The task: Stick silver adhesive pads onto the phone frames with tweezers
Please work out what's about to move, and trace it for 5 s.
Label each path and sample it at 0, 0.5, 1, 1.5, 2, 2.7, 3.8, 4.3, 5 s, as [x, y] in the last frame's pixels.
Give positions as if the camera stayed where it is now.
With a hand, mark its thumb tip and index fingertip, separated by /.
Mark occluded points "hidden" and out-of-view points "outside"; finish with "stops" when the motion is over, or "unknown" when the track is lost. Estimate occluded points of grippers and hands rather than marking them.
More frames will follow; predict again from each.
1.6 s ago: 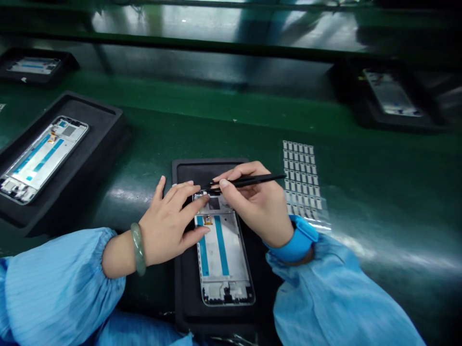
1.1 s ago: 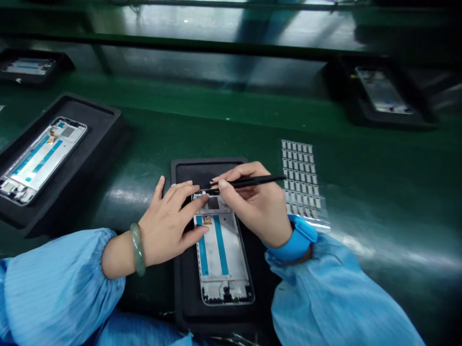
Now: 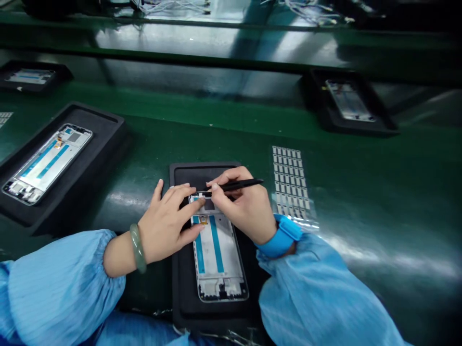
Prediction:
black tweezers: [232, 185] [442, 201] [444, 214] [383, 209] [353, 205] [343, 203] [356, 208] stops
black tray with phone frame: [214, 245] [234, 268] hidden hidden [279, 53] [251, 57] hidden hidden hidden
left hand: [201, 222]/[204, 201] [284, 272]/[243, 238] [234, 171]/[230, 168] [190, 113]/[190, 117] [182, 114]/[183, 118] [175, 114]/[175, 114] [194, 125]/[187, 127] stops
right hand: [213, 186]/[219, 185] [401, 175]/[415, 181] [411, 197]/[413, 197] [357, 198]/[355, 197] [333, 196]/[330, 196] [328, 195]/[327, 197] [337, 198]/[331, 199] stops

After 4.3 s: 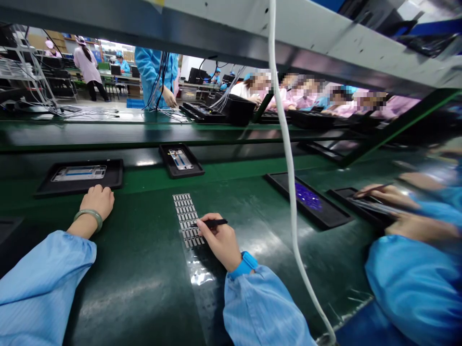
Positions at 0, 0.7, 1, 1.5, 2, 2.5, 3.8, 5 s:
black tweezers: [209, 223] [210, 224] [215, 220] [220, 221] [220, 218] [219, 218] [215, 219] [222, 216]
black tray with phone frame: [180, 161] [180, 161] [180, 161] [180, 161] [180, 161] [180, 161] [180, 161] [143, 168]
left hand: [112, 193]/[107, 195] [112, 193]/[107, 195] [112, 193]/[107, 194] [112, 190]/[108, 194] [113, 190]/[108, 194] [113, 190]/[109, 195] [149, 187]/[149, 175] [132, 189]/[133, 187]
right hand: [199, 222]/[201, 222] [199, 222]/[200, 222] [204, 218]/[207, 212] [209, 217]/[211, 205] [211, 215]/[214, 203] [211, 215]/[215, 201] [206, 218]/[207, 205] [213, 212]/[216, 203]

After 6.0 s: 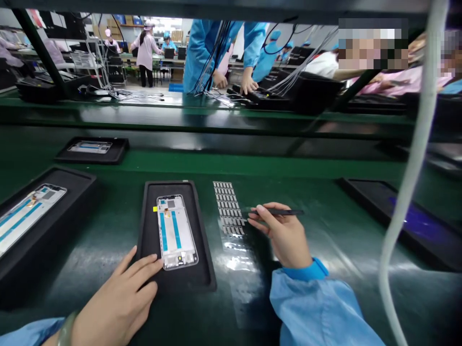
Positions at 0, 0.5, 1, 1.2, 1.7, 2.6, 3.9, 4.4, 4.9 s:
black tweezers: [274, 211] [265, 222] [263, 223] [265, 222] [274, 214] [220, 193] [190, 207] stops
black tray with phone frame: [175, 234] [179, 265] stops
small silver adhesive pad: hidden hidden hidden [239, 233] [245, 216] [185, 200] [165, 215] [166, 216] [168, 220]
left hand: [150, 290]/[154, 297] [185, 307]/[195, 286] [238, 261]/[245, 245] [236, 260]/[245, 246] [242, 226]/[240, 222] [177, 217]/[178, 210] [164, 237]/[165, 227] [164, 237]/[165, 228] [162, 238]/[172, 225]
right hand: [258, 207]/[265, 205] [252, 217]/[259, 215] [250, 219]/[257, 217] [251, 218]/[258, 216] [261, 206]/[266, 205] [203, 192]/[209, 190] [175, 206]/[184, 208] [176, 207]/[183, 209] [178, 209]/[182, 210]

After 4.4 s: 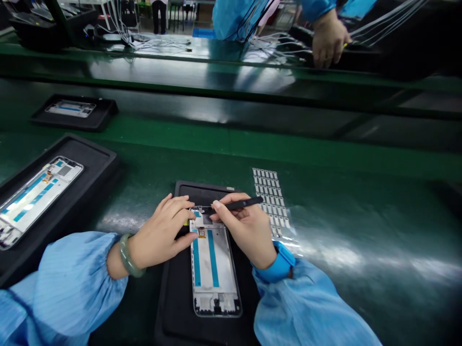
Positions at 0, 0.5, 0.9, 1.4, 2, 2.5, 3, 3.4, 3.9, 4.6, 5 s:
black tweezers: [233, 205] [231, 208] [229, 209] [245, 208] [235, 196] [230, 199] [229, 198] [228, 201] [231, 201] [226, 200] [219, 201]
left hand: [196, 233]/[196, 222] [193, 233]/[206, 220] [194, 233]/[205, 221] [193, 231]/[205, 219] [195, 232]/[204, 215] stops
right hand: [214, 202]/[222, 204] [216, 204]/[219, 205] [216, 205]/[219, 206] [229, 198]/[232, 198] [216, 192]/[222, 193] [212, 197]/[217, 197] [210, 197]/[216, 197] [210, 199]/[214, 199] [211, 199]/[214, 198] [211, 200]/[211, 199] [207, 201]/[206, 201]

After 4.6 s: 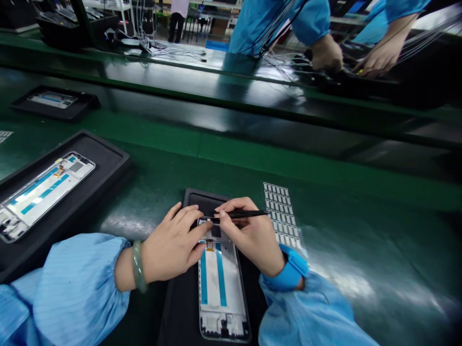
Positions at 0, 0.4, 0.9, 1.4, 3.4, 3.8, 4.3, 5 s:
black tweezers: [238, 214] [231, 214] [239, 215] [230, 208] [382, 204] [337, 208] [374, 216] [342, 251]
black tray with phone frame: [219, 274] [217, 275] [221, 273] [221, 273] hidden [228, 128] [256, 135] [256, 135]
left hand: [203, 243]/[213, 224] [204, 243]/[214, 223] [203, 243]/[213, 224] [203, 244]/[214, 223] [223, 193]/[238, 183] [192, 150]/[204, 137] [274, 245]/[284, 221] [283, 267]/[286, 233]
right hand: [222, 212]/[223, 211] [219, 213]/[217, 213] [220, 213]/[224, 212] [213, 208]/[215, 208] [348, 196]/[331, 194] [337, 199]/[307, 196] [358, 205]/[346, 206] [324, 238]/[330, 242]

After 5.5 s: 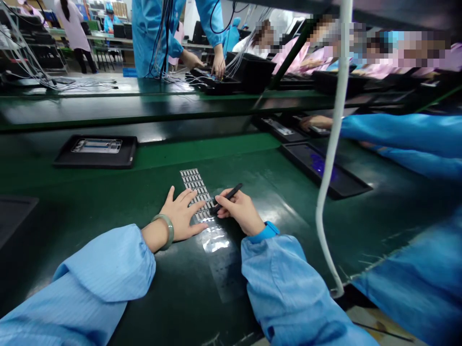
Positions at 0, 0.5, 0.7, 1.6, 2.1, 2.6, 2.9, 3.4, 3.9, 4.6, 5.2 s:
small silver adhesive pad: hidden [209, 214] [212, 204] [200, 204] [200, 202] [199, 202] [199, 201] [201, 202] [201, 203] [202, 202] [204, 200]

